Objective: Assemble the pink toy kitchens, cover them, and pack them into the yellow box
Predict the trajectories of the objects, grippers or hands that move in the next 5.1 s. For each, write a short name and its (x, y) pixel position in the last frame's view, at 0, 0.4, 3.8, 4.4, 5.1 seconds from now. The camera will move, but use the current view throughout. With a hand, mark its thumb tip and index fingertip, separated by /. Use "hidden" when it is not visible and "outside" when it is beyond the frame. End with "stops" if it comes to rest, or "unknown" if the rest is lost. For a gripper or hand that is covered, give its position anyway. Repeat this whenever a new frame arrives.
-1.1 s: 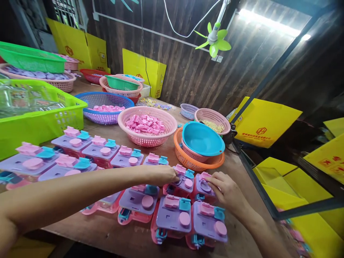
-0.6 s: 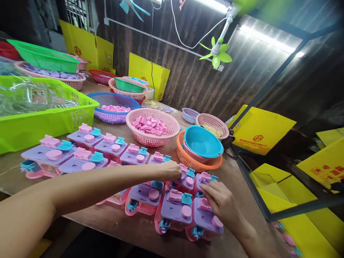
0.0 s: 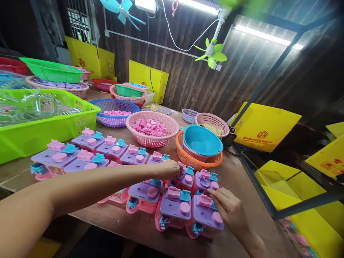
green mesh basket: (52, 71) (52, 71) (52, 71) (47, 74) outside
right hand: (213, 198)/(207, 191) (210, 197)/(204, 190) (42, 84)/(35, 74) (41, 75)/(41, 76) (38, 83)/(44, 80)

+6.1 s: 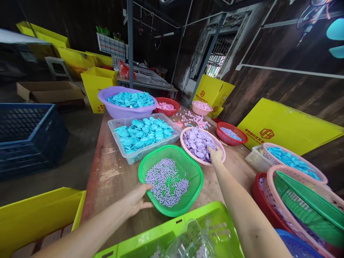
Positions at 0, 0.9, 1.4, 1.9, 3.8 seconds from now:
handful of purple toy dishes: hidden (200, 145) (205, 147) (182, 168) hidden

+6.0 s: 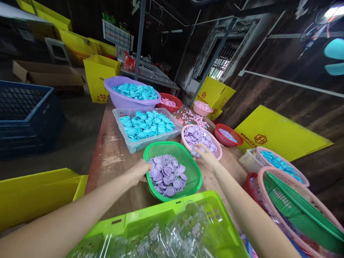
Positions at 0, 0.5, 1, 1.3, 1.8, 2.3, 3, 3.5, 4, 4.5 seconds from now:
green mesh basket: (173, 171) (152, 157) hidden hidden hidden hidden hidden hidden hidden hidden
left hand: (153, 171)/(155, 167) (129, 161)/(130, 153) unknown
right hand: (196, 147)/(196, 145) (197, 156)/(196, 150) unknown

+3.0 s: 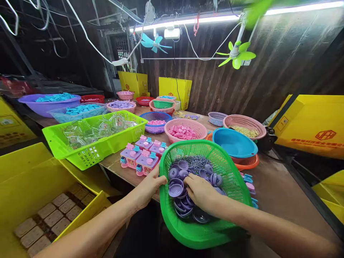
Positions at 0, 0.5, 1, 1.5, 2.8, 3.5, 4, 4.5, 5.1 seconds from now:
green mesh basket: (203, 191) (206, 171) (197, 157) (196, 149) (205, 151) stops
left hand: (169, 183)/(175, 166) (176, 163)/(183, 152) (175, 152)/(179, 146) (175, 146)/(178, 142) (191, 151)/(192, 152) (238, 122)/(234, 123) (191, 156)/(193, 160) (193, 161)/(193, 162) (195, 142)/(196, 145)
right hand: (189, 187)/(186, 188) (193, 175)/(193, 173) (219, 132)/(220, 140) (202, 136)/(200, 136) (202, 159)/(199, 161) (236, 123)/(235, 120) (208, 164)/(202, 162) (209, 161)/(207, 163) (210, 152)/(207, 151)

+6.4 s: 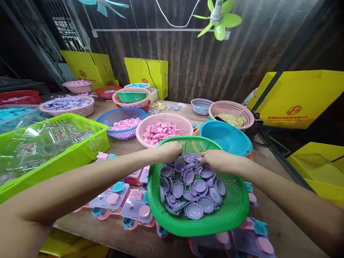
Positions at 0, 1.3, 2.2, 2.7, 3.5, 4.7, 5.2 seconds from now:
left hand: (176, 156)/(178, 159) (205, 137)/(205, 141) (207, 171)/(211, 170) (210, 196)/(209, 194) (205, 172)/(204, 170) (220, 127)/(222, 127) (189, 164)/(197, 169)
right hand: (208, 165)/(208, 170) (214, 156)/(206, 152) (202, 177)/(199, 179) (237, 137)/(236, 131) (213, 190)/(209, 193) (240, 141)/(231, 138) (218, 164)/(214, 167)

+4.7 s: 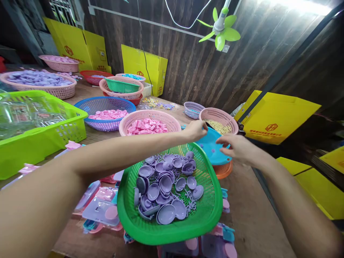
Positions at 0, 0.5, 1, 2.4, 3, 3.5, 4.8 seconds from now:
left hand: (206, 133)/(208, 133) (170, 165)/(178, 172) (177, 161)/(178, 162) (165, 156)/(172, 156) unknown
right hand: (222, 149)/(215, 144) (199, 168)/(195, 171) (190, 161)/(191, 162) (187, 192)/(176, 203) (185, 188)/(185, 189) (178, 173)/(176, 167) (199, 194)/(196, 200)

